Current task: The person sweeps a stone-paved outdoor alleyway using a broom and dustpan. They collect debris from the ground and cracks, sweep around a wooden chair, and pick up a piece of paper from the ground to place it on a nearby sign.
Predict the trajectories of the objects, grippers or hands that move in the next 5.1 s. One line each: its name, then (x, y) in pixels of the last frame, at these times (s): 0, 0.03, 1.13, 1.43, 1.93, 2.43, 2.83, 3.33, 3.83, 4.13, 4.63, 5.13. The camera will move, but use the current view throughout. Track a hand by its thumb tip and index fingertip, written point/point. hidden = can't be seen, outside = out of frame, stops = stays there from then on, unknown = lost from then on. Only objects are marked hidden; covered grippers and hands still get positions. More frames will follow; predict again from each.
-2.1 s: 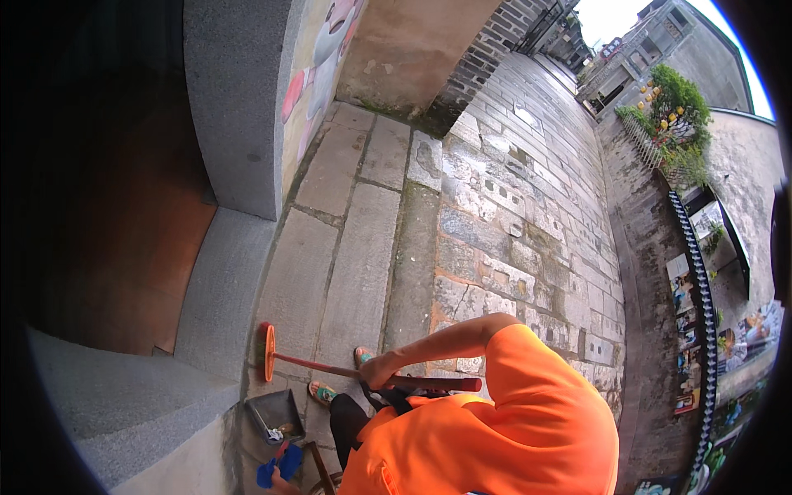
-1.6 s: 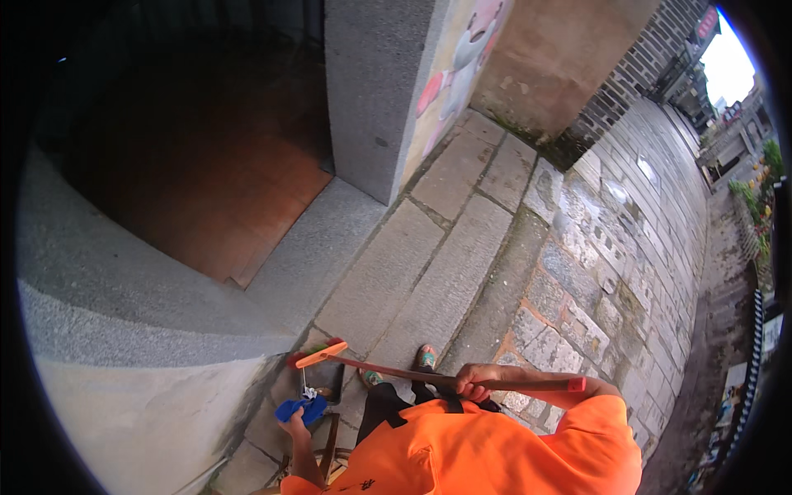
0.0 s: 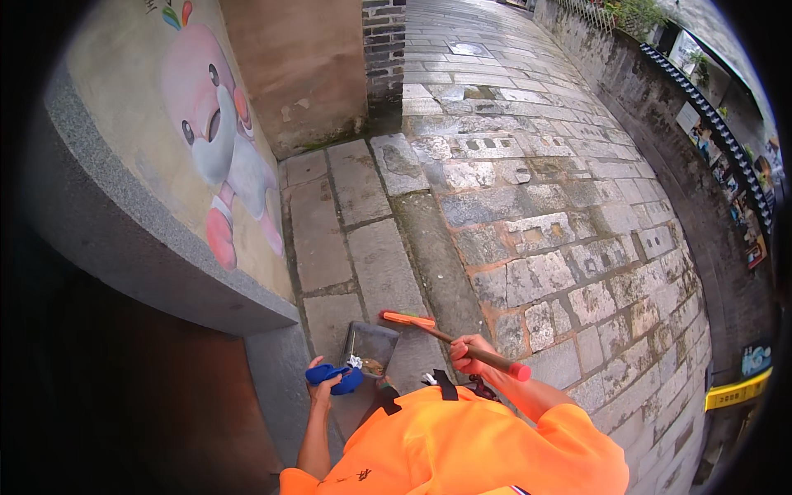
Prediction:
orange broom with long handle: (443, 337) (443, 337) (521, 333) (560, 344) (566, 307) (557, 272) (582, 278) (601, 272) (641, 307) (658, 314) (675, 336) (676, 399)
dark dustpan with blue cloth-wrapped handle: (365, 354) (365, 352) (477, 365) (514, 365) (534, 356) (542, 339) (549, 332) (571, 349) (607, 377) (616, 386) (631, 393) (660, 418)
left hand: (341, 377)/(327, 364) (341, 375)/(329, 361) (503, 353)/(509, 328) (533, 353)/(540, 334) (553, 334)/(556, 318) (542, 310)/(547, 295) (559, 305)/(564, 291) (584, 309)/(590, 296) (625, 335)/(631, 323) (637, 346)/(641, 337) (655, 358)/(657, 354) (666, 408)/(672, 404)
right hand: (455, 341)/(465, 343) (453, 340)/(463, 343) (518, 338)/(522, 347) (562, 341)/(554, 348) (548, 434)/(546, 431) (541, 431)/(543, 427) (529, 431)/(531, 428) (657, 453)/(681, 446) unknown

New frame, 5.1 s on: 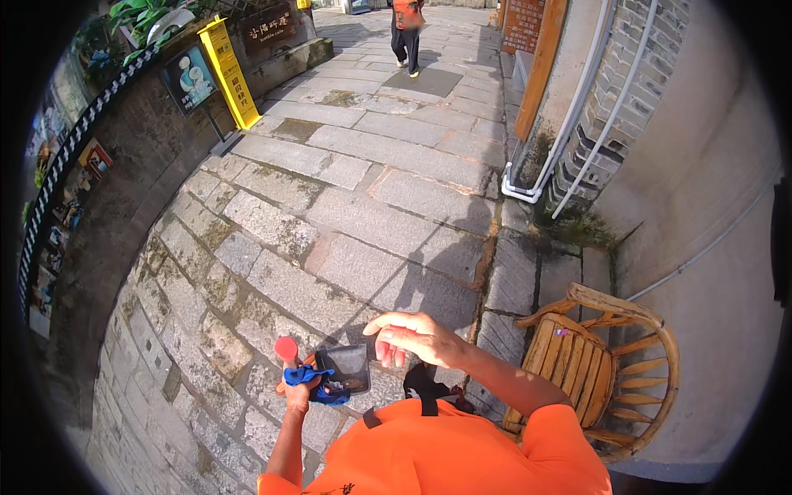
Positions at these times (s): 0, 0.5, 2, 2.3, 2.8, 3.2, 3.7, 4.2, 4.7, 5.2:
orange broom with long handle: (290, 363) (400, 219) (490, 91) (489, 94) (482, 75) (492, 69) (498, 59) (500, 69) (511, 78) (489, 70)
dark dustpan with blue cloth-wrapped handle: (339, 371) (384, 236) (410, 97) (417, 91) (432, 73) (444, 58) (462, 51) (471, 42) (483, 43) (496, 45)
left hand: (320, 378)/(303, 364) (394, 253)/(385, 242) (409, 96)/(404, 95) (407, 88)/(403, 87) (417, 65)/(416, 64) (432, 49)/(431, 47) (452, 47)/(451, 45) (462, 38)/(461, 36) (471, 33)/(472, 31) (483, 38)/(485, 38)
right hand: (386, 332)/(368, 335) (385, 209)/(381, 223) (499, 90)/(496, 90) (492, 93)/(488, 94) (486, 75)/(486, 74) (495, 70)/(494, 69) (499, 59)/(498, 58) (489, 66)/(489, 66) (506, 76)/(504, 77) (473, 59)/(469, 60)

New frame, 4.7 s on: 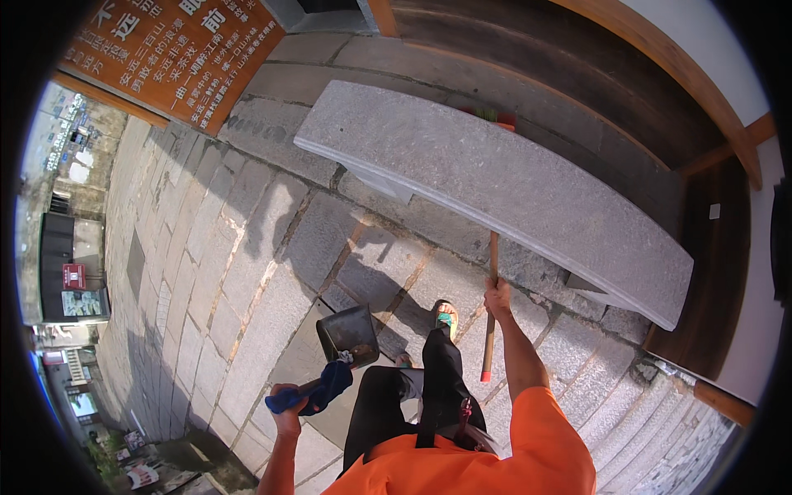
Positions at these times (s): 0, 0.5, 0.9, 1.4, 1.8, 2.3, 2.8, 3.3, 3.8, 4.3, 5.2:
orange broom with long handle: (494, 262) (485, 350) (537, 332) (450, 385) (519, 414) (333, 316) (221, 190) (260, 75) (311, 46) (304, 31) (320, 17)
dark dustpan with blue cloth-wrapped handle: (346, 340) (352, 278) (401, 275) (404, 286) (378, 287) (288, 297) (246, 266) (237, 166) (254, 94) (264, 73) (239, 83)
left hand: (308, 399)/(296, 390) (310, 330)/(306, 316) (346, 321)/(349, 307) (367, 326)/(374, 313) (348, 325)/(351, 311) (286, 330)/(281, 317) (230, 284)/(225, 277) (193, 190)/(192, 188) (215, 109)/(210, 109) (224, 85)/(218, 85) (211, 103)/(207, 105)
right hand: (490, 279)/(492, 287) (476, 417)/(476, 426) (526, 348)/(519, 361) (449, 462)/(452, 475) (495, 459)/(496, 471) (376, 390)/(393, 396) (243, 243)/(248, 244) (254, 107)/(260, 108) (290, 63)/(292, 65) (291, 40)/(289, 40) (320, 17)/(321, 15)

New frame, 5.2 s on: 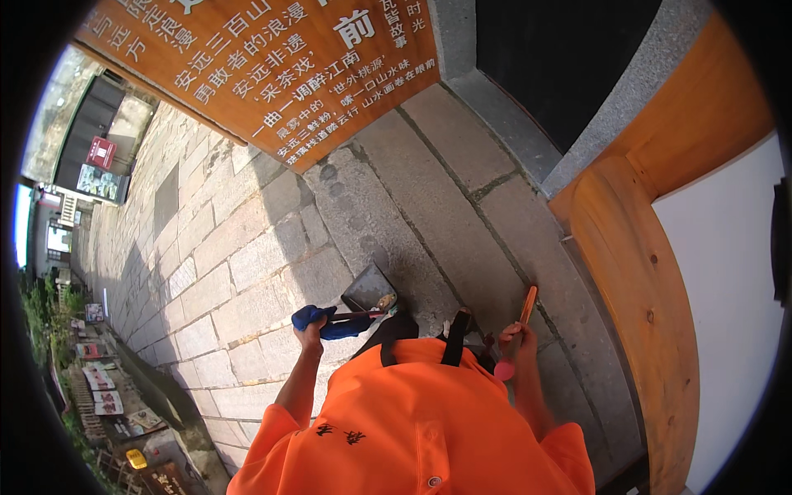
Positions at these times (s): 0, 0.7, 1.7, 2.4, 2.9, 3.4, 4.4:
orange broom with long handle: (519, 330) (432, 246) (291, 159) (245, 166) (196, 180) (173, 188) (149, 236)
dark dustpan with blue cloth-wrapped handle: (369, 295) (314, 325) (286, 304) (255, 284) (206, 267) (184, 261) (144, 280)
left hand: (324, 317)/(316, 312) (297, 348)/(291, 349) (278, 326)/(283, 344) (243, 302)/(248, 317) (198, 290)/(198, 294) (173, 275)/(173, 279) (143, 273)/(144, 275)
right hand: (520, 323)/(522, 329) (429, 233)/(429, 238) (291, 154)/(293, 150) (242, 163)/(242, 162) (193, 182)/(194, 181) (171, 189)/(171, 187) (149, 233)/(149, 234)

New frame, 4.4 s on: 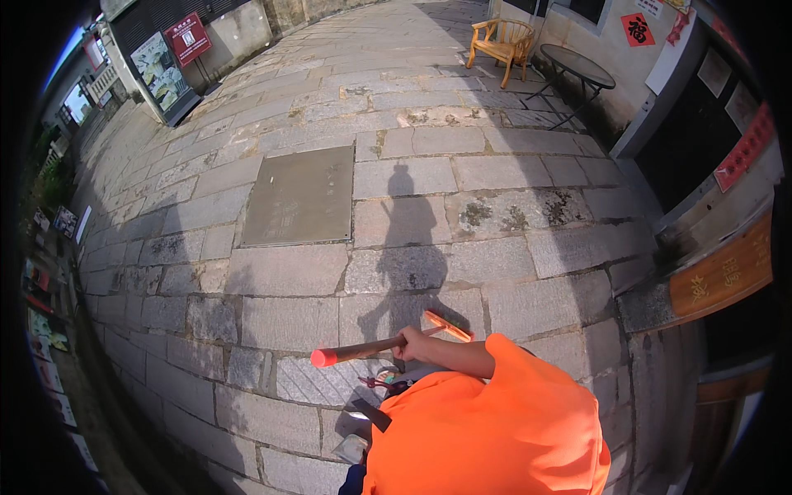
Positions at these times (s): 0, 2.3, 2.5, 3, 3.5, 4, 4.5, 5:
orange broom with long handle: (396, 342) (133, 277) (131, 275) (113, 252) (94, 246) (99, 252) (96, 250) (88, 245)
dark dustpan with blue cloth-wrapped handle: (353, 449) (125, 358) (120, 353) (100, 332) (90, 312) (79, 294) (74, 279) (79, 275)
left hand: (340, 426)/(334, 428) (121, 374)/(124, 384) (116, 365)/(118, 376) (96, 341)/(95, 344) (88, 320)/(87, 322) (78, 305)/(76, 305) (72, 289)/(72, 288) (77, 285)/(77, 283)
right hand: (397, 334)/(397, 336) (133, 272)/(133, 274) (130, 273)/(130, 275) (112, 248)/(112, 249) (96, 245)/(95, 244) (100, 257)/(100, 256) (94, 255)/(94, 256) (87, 250)/(87, 251)

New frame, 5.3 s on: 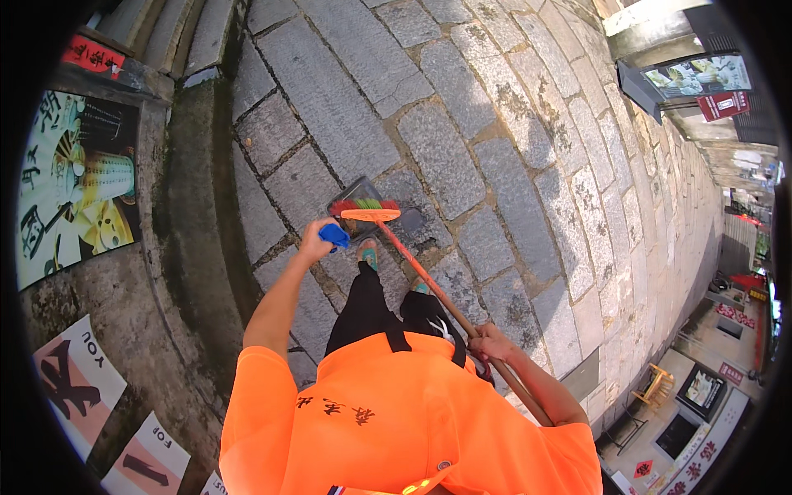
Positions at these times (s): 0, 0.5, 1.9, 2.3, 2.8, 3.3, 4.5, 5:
orange broom with long handle: (439, 292) (511, 178) (519, 48) (517, 13) outside outside outside outside
dark dustpan with blue cloth-wrapped handle: (356, 209) (361, 155) outside outside outside outside outside outside
left hand: (333, 241)/(336, 229) (314, 185)/(312, 171) outside outside outside outside outside outside
right hand: (472, 340)/(474, 344) (517, 214)/(521, 217) (508, 47)/(513, 48) (505, 11)/(507, 9) outside outside outside outside

